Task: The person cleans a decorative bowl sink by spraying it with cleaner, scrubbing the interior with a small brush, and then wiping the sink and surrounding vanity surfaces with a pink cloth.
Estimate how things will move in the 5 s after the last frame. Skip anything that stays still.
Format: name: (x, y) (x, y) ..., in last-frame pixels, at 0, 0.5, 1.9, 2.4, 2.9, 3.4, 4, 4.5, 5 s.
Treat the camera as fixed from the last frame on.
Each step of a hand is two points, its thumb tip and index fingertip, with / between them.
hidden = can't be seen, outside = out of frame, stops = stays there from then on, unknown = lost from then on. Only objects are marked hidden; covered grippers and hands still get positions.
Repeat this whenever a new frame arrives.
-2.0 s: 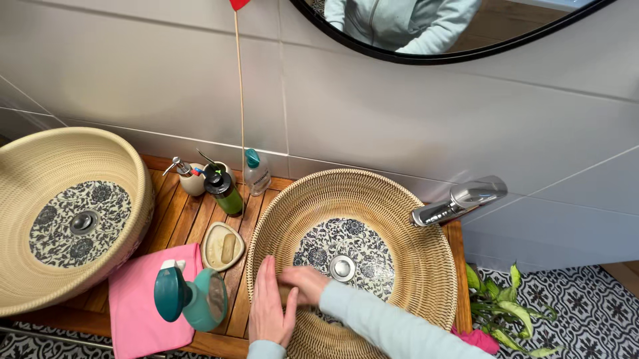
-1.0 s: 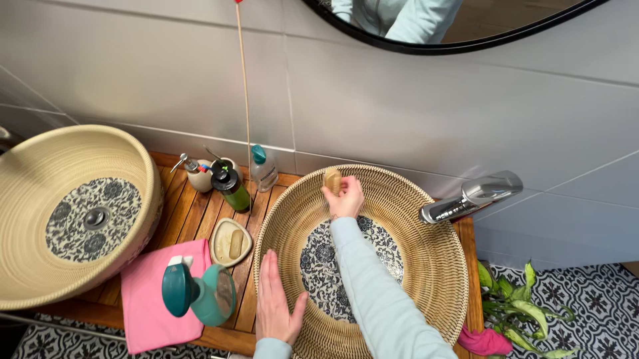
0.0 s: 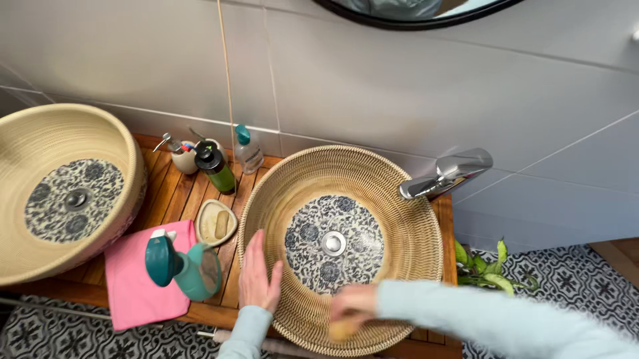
small wooden scrub brush: (342, 327) (307, 315) (355, 310) (393, 177) (359, 188) (378, 201) (343, 162) (375, 157) (396, 183)
left hand: (279, 260)/(258, 231) (284, 260)/(266, 234) (286, 254)/(271, 231) (287, 257)/(271, 233) (287, 259)/(270, 236) (297, 256)/(274, 233) (300, 235)/(289, 199) stops
right hand: (340, 318)/(333, 325) (312, 306)/(310, 306) (355, 312)/(361, 301) (388, 198)/(385, 187) (370, 199)/(369, 192) (386, 213)/(379, 201) (339, 171)/(353, 170) (362, 159)/(378, 164) (380, 181)/(394, 187)

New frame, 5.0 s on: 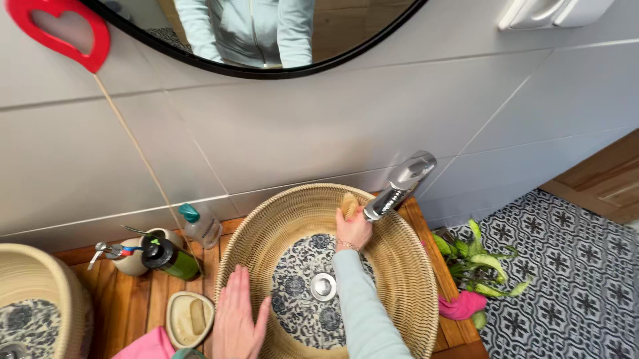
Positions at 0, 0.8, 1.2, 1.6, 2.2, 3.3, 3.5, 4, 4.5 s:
small wooden scrub brush: (348, 204) (336, 217) (263, 299) (312, 326) outside (308, 250) (337, 336) (336, 309) (336, 309)
left hand: (267, 296)/(241, 267) (258, 298)/(231, 269) (259, 297)/(232, 267) (252, 299)/(226, 271) stops
right hand: (333, 207)/(348, 208) (326, 224)/(341, 215) (255, 294)/(259, 294) (379, 297)/(379, 291) (369, 354)/(372, 342) (308, 260)/(313, 254) (339, 322)/(340, 315) (333, 304)/(336, 290) (329, 302)/(333, 287)

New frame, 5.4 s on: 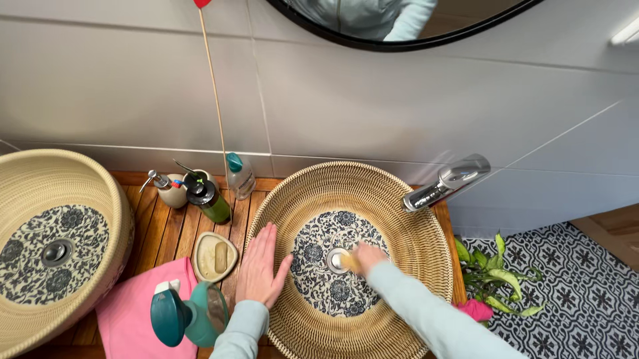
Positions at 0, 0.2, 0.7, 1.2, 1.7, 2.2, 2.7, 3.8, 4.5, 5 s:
small wooden scrub brush: (349, 262) (315, 276) (317, 262) (317, 257) (322, 248) (331, 244) (346, 248) (339, 280) (321, 250) (333, 259)
right hand: (353, 269)/(352, 260) (327, 277)/(325, 270) (325, 268)/(328, 261) (329, 266)/(330, 255) (333, 259)/(333, 248) (336, 257)/(340, 247) (345, 257)/(349, 249) (347, 278)/(349, 268) (331, 261)/(335, 250) (338, 270)/(343, 257)

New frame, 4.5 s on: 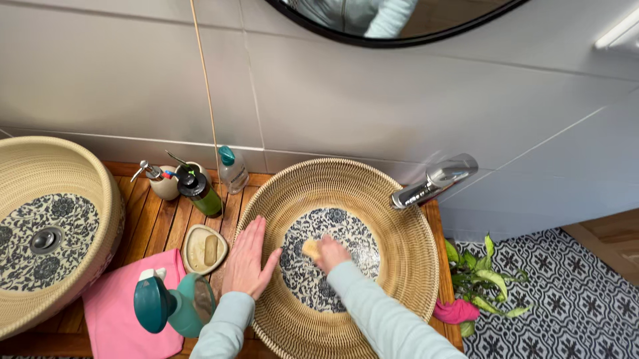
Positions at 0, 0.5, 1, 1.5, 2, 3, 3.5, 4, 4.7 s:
small wooden scrub brush: (312, 248) (322, 258) (333, 248) (337, 261) (309, 261) (345, 260) (375, 256) (379, 244) (373, 217)
left hand: (279, 250)/(260, 217) (280, 248)/(261, 216) (279, 248)/(261, 216) (280, 248)/(260, 216) (280, 252)/(261, 219) (306, 250)/(287, 221) (438, 188)/(429, 170) (434, 177)/(430, 162) (295, 267)/(279, 241)
right hand: (321, 260)/(325, 249) (327, 269)/(333, 256) (337, 263)/(340, 250) (338, 269)/(340, 254) (316, 272)/(317, 258) (344, 257)/(351, 252) (379, 244)/(373, 237) (391, 229)/(380, 231) (380, 212)/(361, 213)

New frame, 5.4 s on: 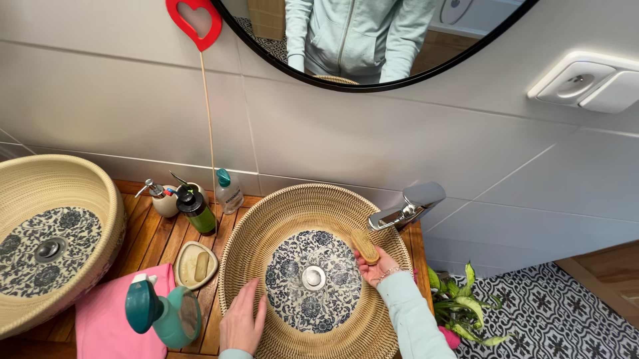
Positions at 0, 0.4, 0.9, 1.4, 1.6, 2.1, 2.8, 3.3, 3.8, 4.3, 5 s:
small wooden scrub brush: (364, 246) (356, 231) (368, 266) (321, 260) (302, 257) (251, 250) (242, 250) (353, 358) (355, 226) (322, 289) (327, 203)
left hand: (262, 297)/(254, 279) (262, 297)/(256, 280) (260, 299)/(254, 281) (256, 296)/(249, 279) (254, 297)/(241, 274) (256, 301)/(234, 272) (261, 307)/(227, 277) (254, 299)/(235, 271) stops
right hand: (373, 244)/(356, 246) (361, 232)/(356, 231) (373, 269)/(369, 267) (374, 278)/(378, 278) (369, 285)/(373, 285) (254, 262)/(260, 241) (244, 261)/(251, 239) outside/(343, 351) (368, 236)/(357, 225) (330, 284)/(335, 285) (321, 203)/(331, 209)

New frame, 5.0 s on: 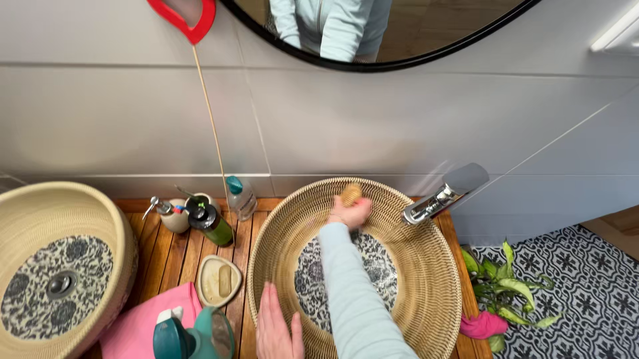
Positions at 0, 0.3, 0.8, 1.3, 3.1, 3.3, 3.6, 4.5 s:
small wooden scrub brush: (350, 194) (309, 210) (279, 240) (271, 268) (321, 358) (411, 351) (419, 255) hidden
left hand: (293, 311)/(269, 286) (297, 313)/(271, 287) (276, 325)/(239, 304) (262, 350)/(235, 324) (249, 319)/(252, 283) (313, 308)/(284, 282) (316, 309)/(287, 286) (310, 306)/(281, 283)
right hand: (344, 195)/(355, 201) (305, 215)/(319, 210) (284, 235)/(286, 233) (269, 290)/(276, 270) (318, 340)/(314, 351) (429, 356)/(402, 346) (427, 263)/(429, 257) (409, 228)/(399, 223)

